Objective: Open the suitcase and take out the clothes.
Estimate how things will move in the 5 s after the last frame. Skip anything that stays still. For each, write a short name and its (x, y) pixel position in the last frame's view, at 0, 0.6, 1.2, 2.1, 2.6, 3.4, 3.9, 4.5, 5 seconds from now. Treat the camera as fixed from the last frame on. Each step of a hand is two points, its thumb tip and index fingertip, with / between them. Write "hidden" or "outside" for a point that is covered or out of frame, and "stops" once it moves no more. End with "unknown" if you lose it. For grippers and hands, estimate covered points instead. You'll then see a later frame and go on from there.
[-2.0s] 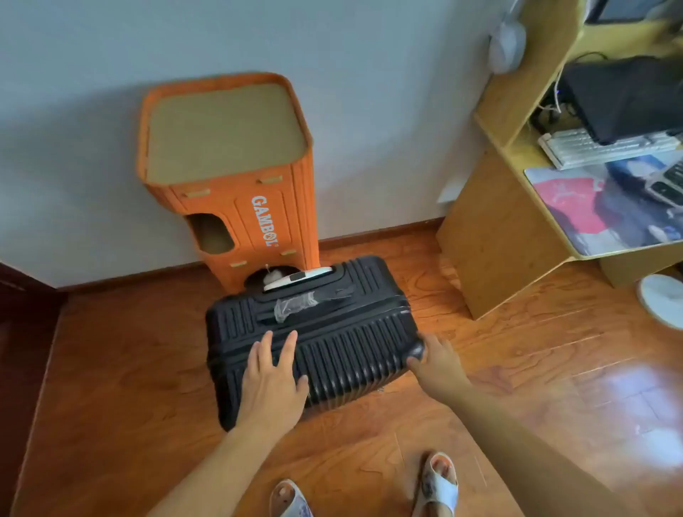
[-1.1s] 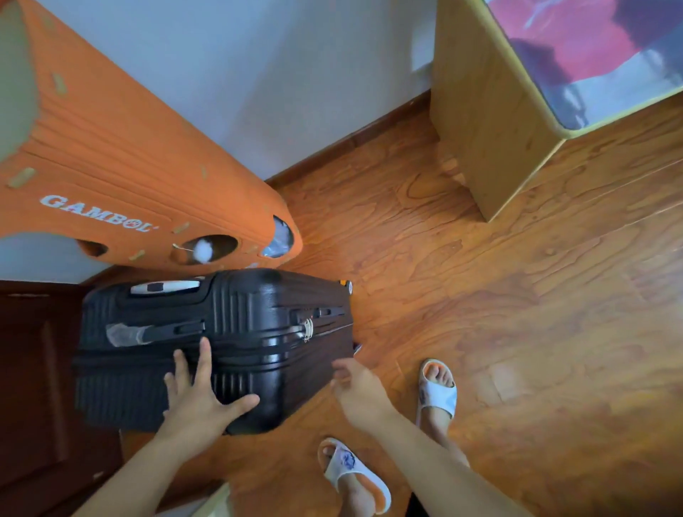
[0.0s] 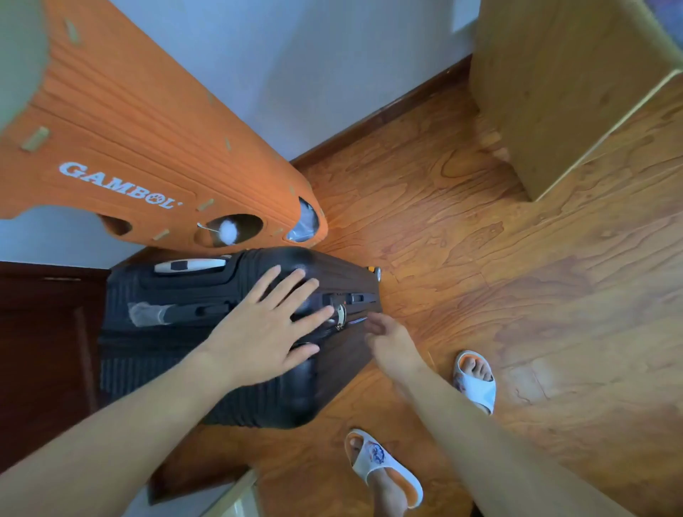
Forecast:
black hard-shell suitcase: (235, 337) (257, 334) (256, 336) (208, 348) (175, 388) (179, 413) (257, 351) (259, 423) (268, 423)
left hand: (317, 351)/(328, 311) (323, 328)/(324, 307) (329, 321)/(332, 302) (214, 386)/(176, 366) (113, 433)/(124, 411) (183, 485)/(197, 464) (222, 384)/(188, 350) (292, 410)/(256, 393) (333, 472)/(284, 438)
right hand: (371, 339)/(367, 316) (355, 327)/(348, 316) (358, 342)/(350, 310) (297, 298)/(307, 312) (134, 375)/(142, 391) (146, 476)/(160, 475) (314, 247)/(351, 215) (461, 400)/(448, 358) (411, 388)/(410, 381)

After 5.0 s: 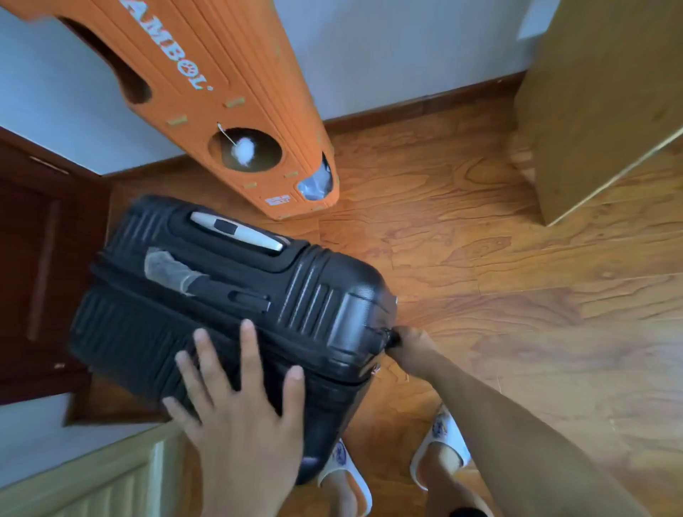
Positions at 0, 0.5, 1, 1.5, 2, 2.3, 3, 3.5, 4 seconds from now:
black hard-shell suitcase: (235, 325) (236, 322) (229, 378) (317, 389) (360, 365) (357, 359) (348, 359) (360, 378) (369, 375)
left hand: (302, 367)/(254, 329) (279, 452)/(236, 356) (163, 371)/(157, 343) (302, 413)/(274, 391) (321, 381)/(292, 363) (326, 377)/(295, 363) (321, 377)/(289, 361) (326, 386)/(289, 370) (390, 437)/(320, 415)
right hand: (388, 348)/(388, 343) (384, 396)/(379, 399) (254, 367)/(264, 377) (328, 350)/(333, 351) (368, 376)/(402, 323) (352, 320)/(353, 289) (348, 346)/(347, 352) outside/(379, 505) (392, 441)/(434, 395)

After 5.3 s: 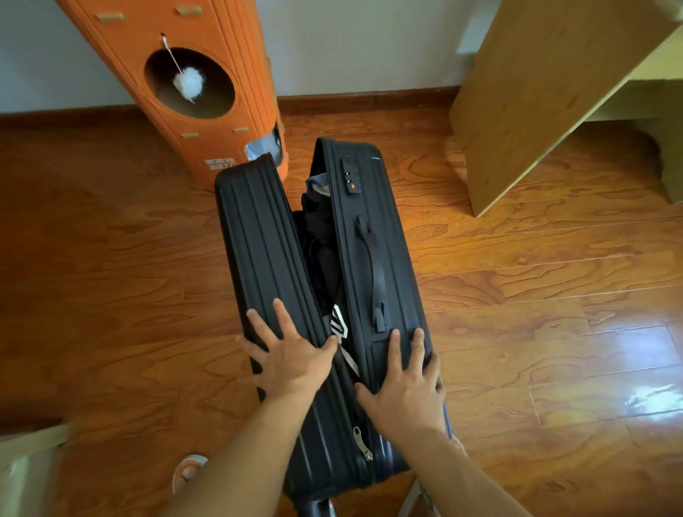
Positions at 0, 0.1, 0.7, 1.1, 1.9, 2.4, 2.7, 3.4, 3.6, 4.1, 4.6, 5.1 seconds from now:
black hard-shell suitcase: (331, 314) (329, 314) (325, 313) (351, 304) (440, 278) (462, 290) (485, 299) (499, 316) (483, 321) (449, 312) (433, 337) (397, 303)
left hand: (340, 333)/(278, 297) (347, 337)/(277, 303) (304, 421)/(282, 391) (333, 375)/(294, 346) (477, 345)/(470, 314) (463, 341)/(461, 312) (550, 362)/(556, 344) (548, 364)/(548, 346) (549, 364)/(551, 346) (420, 395)/(448, 378) (377, 390)/(415, 369) (342, 291)/(367, 282)
right hand: (357, 381)/(400, 329) (357, 381)/(400, 330) (353, 423)/(371, 382) (434, 349)/(445, 344) (537, 313)/(509, 329) (544, 368)/(533, 365) (556, 379)/(553, 379) (541, 407)/(545, 411) (509, 420)/(503, 414) (411, 441)/(414, 445) (398, 446)/(405, 436) (352, 389)/(351, 389)

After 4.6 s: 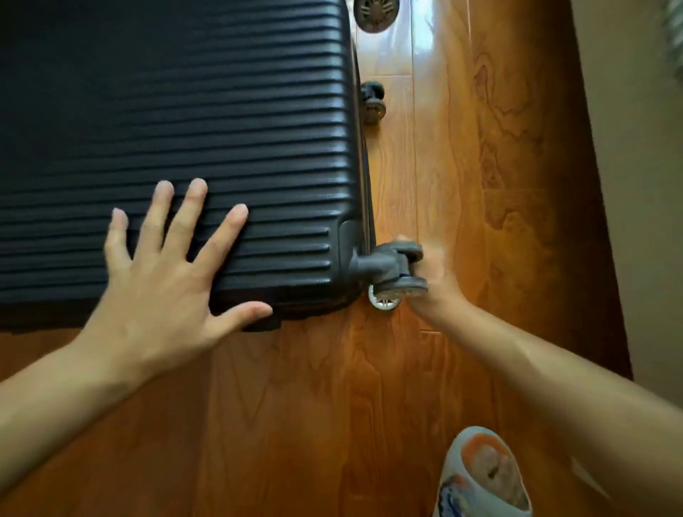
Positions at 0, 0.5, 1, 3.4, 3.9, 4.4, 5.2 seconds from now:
black hard-shell suitcase: (181, 160) (66, 206) (41, 212) outside outside outside (58, 422)
left hand: (266, 302)/(240, 210) (21, 352)/outside (130, 332)/(36, 259) outside unknown
right hand: (404, 273)/(393, 258) (290, 345)/(291, 347) (130, 344)/(152, 336) outside unknown

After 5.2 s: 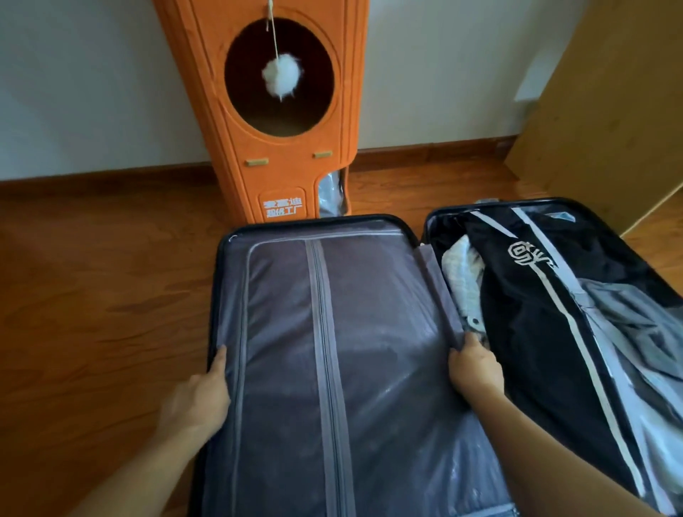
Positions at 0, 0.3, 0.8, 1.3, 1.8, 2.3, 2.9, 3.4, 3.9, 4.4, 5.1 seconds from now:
black hard-shell suitcase: (448, 357) (410, 366) (376, 358) (393, 346) stops
left hand: (216, 379)/(218, 336) (167, 403)/(165, 358) (141, 397)/(149, 362) (101, 419)/(133, 427) unknown
right hand: (456, 351)/(464, 344) (421, 354)/(426, 344) (375, 337)/(383, 334) (498, 368)/(497, 374) unknown

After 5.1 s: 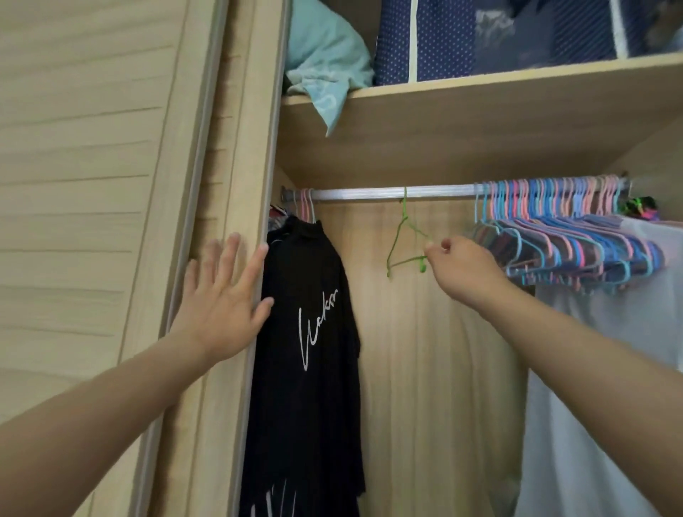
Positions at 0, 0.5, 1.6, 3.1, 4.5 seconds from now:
louvered wooden sliding wardrobe door: (219, 256) (216, 260) (214, 422) hidden hidden
green wire clothes hanger: (409, 243) (398, 244) (443, 436) hidden hidden
left hand: (270, 297)/(258, 242) (258, 285)/(256, 240) (375, 425)/(388, 372) unknown
right hand: (431, 241)/(438, 255) (400, 242)/(403, 251) (499, 512)/(476, 512) unknown

